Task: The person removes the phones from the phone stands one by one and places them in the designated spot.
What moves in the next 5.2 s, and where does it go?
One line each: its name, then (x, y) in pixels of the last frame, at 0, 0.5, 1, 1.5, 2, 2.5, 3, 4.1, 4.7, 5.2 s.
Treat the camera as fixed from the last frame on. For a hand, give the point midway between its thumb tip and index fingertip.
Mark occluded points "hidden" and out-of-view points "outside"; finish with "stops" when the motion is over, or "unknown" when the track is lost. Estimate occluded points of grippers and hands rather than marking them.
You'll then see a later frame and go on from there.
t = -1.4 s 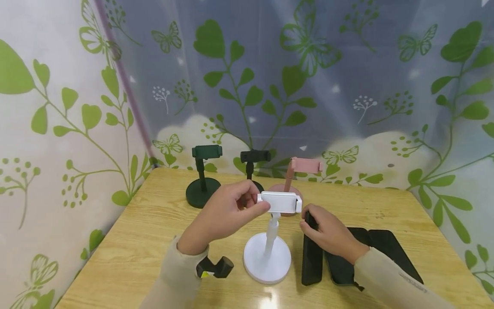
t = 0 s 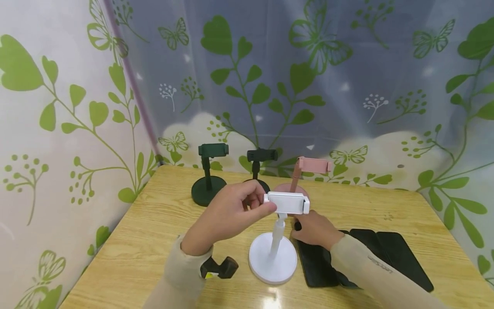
black smartphone: (316, 259) (312, 255) (316, 257) (322, 246) stops
white phone stand: (277, 235) (274, 234) (274, 234) (275, 235) (277, 233) (283, 229) (285, 229) (328, 236) (359, 187) (351, 180)
left hand: (268, 204) (265, 203) (265, 203) (266, 204) (267, 204) (272, 202) (275, 202) (269, 190) (265, 187) (261, 186)
right hand: (289, 222) (290, 221) (292, 223) (305, 197) (314, 202) (305, 194) (301, 198) (359, 188) (382, 147) (370, 143)

